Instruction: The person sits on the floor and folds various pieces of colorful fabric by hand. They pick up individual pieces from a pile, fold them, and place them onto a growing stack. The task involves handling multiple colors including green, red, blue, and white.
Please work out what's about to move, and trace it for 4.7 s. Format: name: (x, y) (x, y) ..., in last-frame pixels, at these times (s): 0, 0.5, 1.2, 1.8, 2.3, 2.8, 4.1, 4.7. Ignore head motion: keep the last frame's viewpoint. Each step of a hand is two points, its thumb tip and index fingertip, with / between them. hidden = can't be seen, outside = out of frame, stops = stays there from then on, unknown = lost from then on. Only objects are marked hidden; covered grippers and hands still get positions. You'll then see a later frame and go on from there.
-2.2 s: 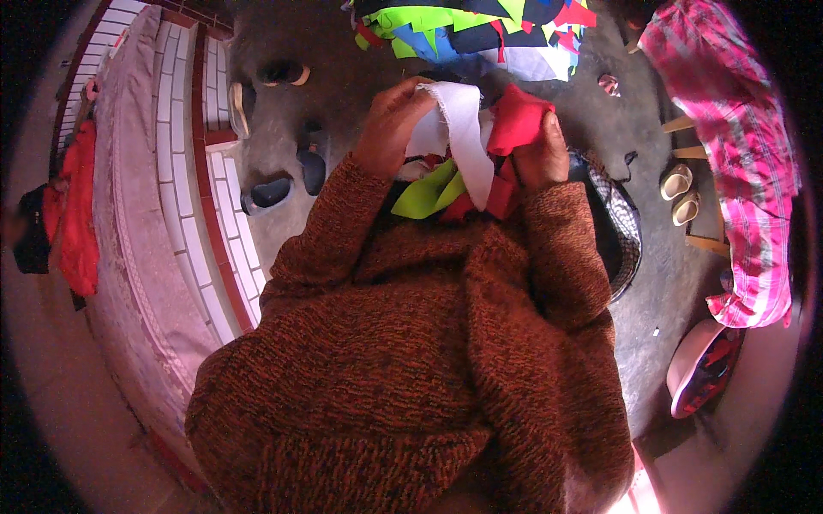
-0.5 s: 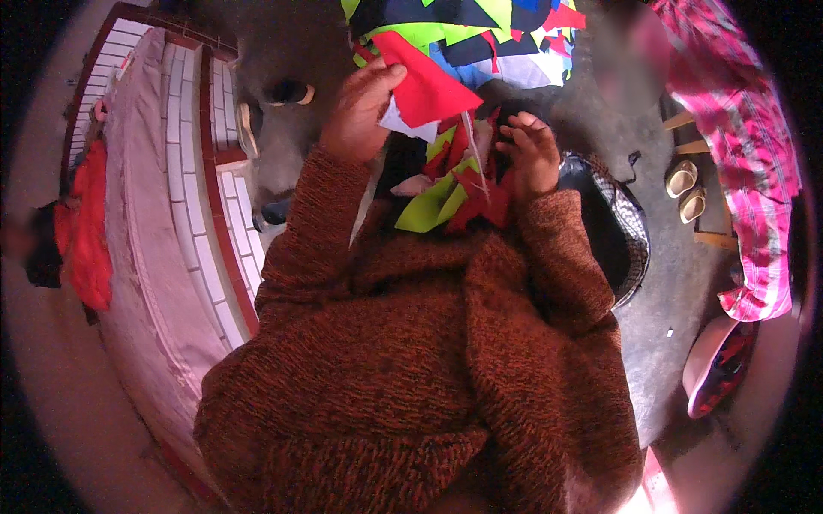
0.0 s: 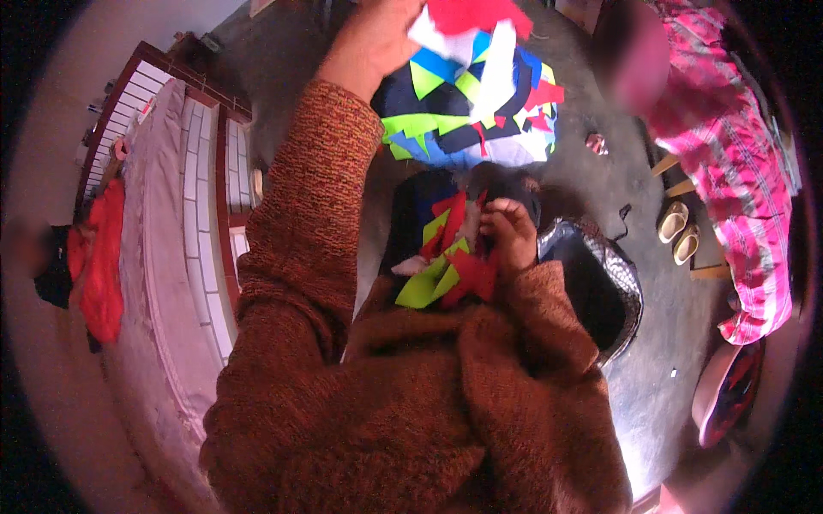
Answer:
white fabric strip: (453, 45) (377, 69) hidden hidden hidden hidden hidden hidden
red fabric piece: (476, 15) (401, 38) hidden hidden hidden hidden hidden hidden
neon green fabric piece: (435, 230) (435, 230) (435, 230) (435, 230) (458, 182) (476, 202) (451, 243) (461, 240)
long red fabric scrap: (451, 220) (451, 220) (451, 220) (451, 220) (435, 209) (447, 218) (473, 193) (473, 193)
left hand: (438, 5)/outside (366, 36)/(369, 32) (435, 63)/(431, 28) (458, 195)/(453, 178) (440, 189)/(445, 191) (446, 193)/(455, 193) (464, 185)/(462, 183) (465, 209)/(468, 202)
right hand: (495, 213)/(495, 205) (491, 217)/(490, 209) (494, 213)/(491, 206) (500, 209)/(499, 198) (495, 210)/(496, 194) (487, 218)/(481, 212) (463, 235)/(453, 225) (479, 233)/(477, 209)

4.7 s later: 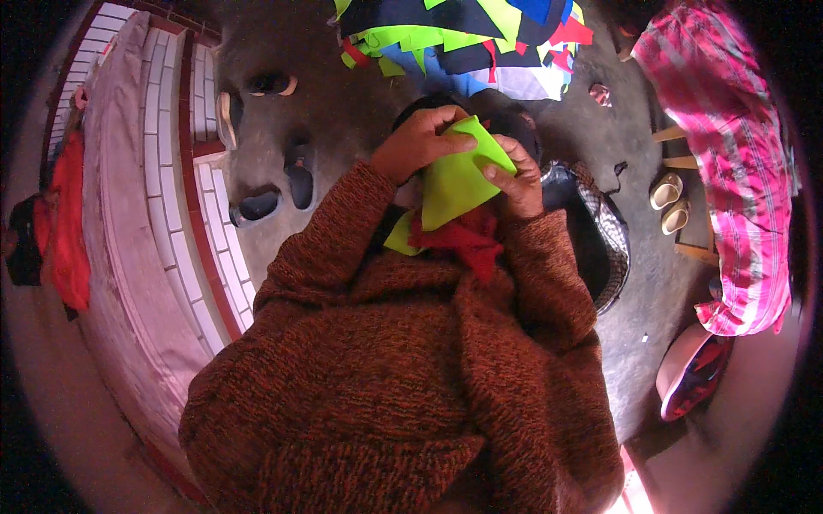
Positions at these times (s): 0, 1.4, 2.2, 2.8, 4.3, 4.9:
neon green fabric piece: (460, 173) (475, 56) outside stops
left hand: (471, 140)/(474, 132) outside outside outside outside outside
right hand: (484, 169)/(482, 141) (495, 147)/(502, 137) (487, 151)/(489, 143) (508, 199)/(511, 166) (497, 197)/(498, 179) (499, 192)/(500, 173)

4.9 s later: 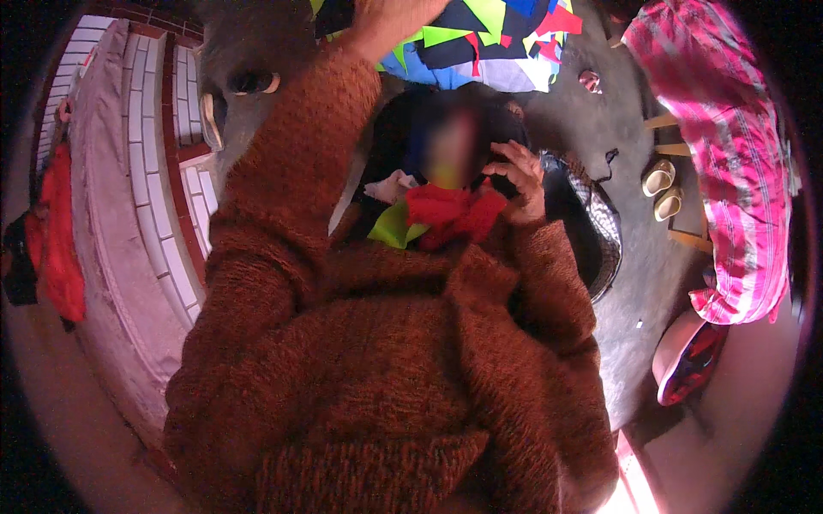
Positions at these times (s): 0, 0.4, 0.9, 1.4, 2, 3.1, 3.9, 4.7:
white fabric piece with seam: hidden hidden hidden (410, 126) (453, 149) (464, 136) outside outside
left hand: outside (466, 150)/(440, 130) (443, 136)/(436, 132) (394, 113)/(403, 111) (409, 122)/(460, 127) (416, 156)/(422, 135) outside outside
right hand: (484, 189)/(483, 170) (483, 187)/(483, 169) (492, 173)/(492, 156) (480, 145)/(478, 138) (519, 152)/(458, 134) (522, 137)/(508, 120) (508, 140)/(505, 120) (494, 141)/(491, 122)

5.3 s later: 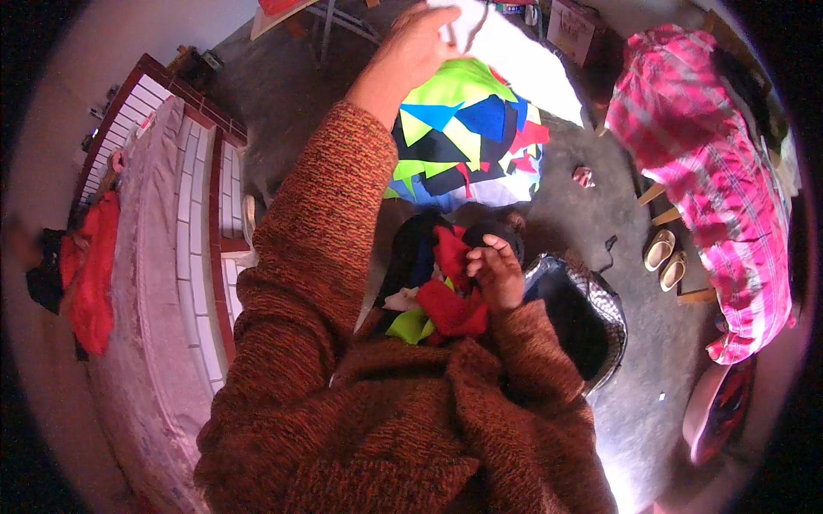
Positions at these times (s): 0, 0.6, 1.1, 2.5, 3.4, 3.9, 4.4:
white fabric piece with seam: (512, 54) (436, 109) (464, 129) stops
long red fabric scrap: (450, 252) (450, 252) (450, 252) (449, 253) (451, 254) (452, 238) (476, 254)
left hand: (457, 38)/(462, 15) (373, 81)/(371, 74) (458, 113)/(444, 78) (440, 260)/(437, 249) (430, 242)/(443, 231) (431, 237)/(441, 224) (451, 262)/(451, 255)
right hand: (490, 250)/(486, 238) (489, 250)/(484, 240) (488, 250)/(482, 240) (505, 241)/(490, 235) (510, 240)/(496, 233) (471, 265)/(503, 224) (500, 251)/(496, 238)

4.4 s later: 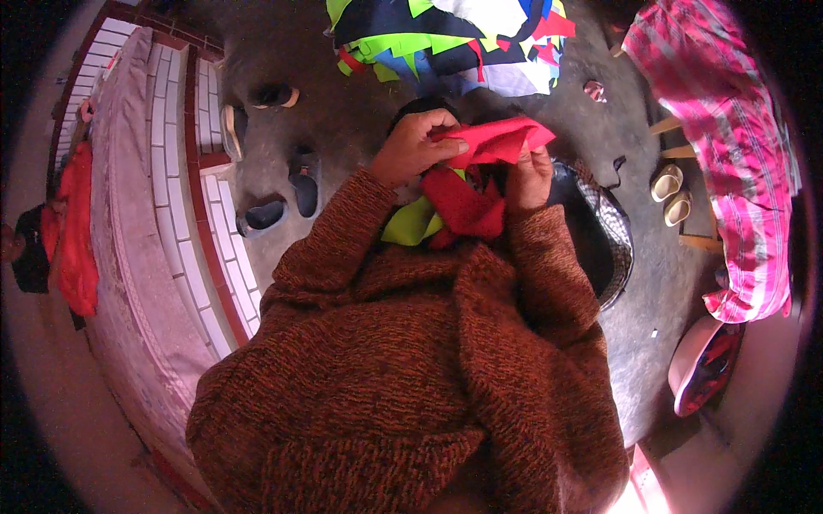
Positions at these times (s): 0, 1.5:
long red fabric scrap: (495, 139) (478, 150)
right hand: (519, 142)/(514, 127) (481, 158)/(506, 124)

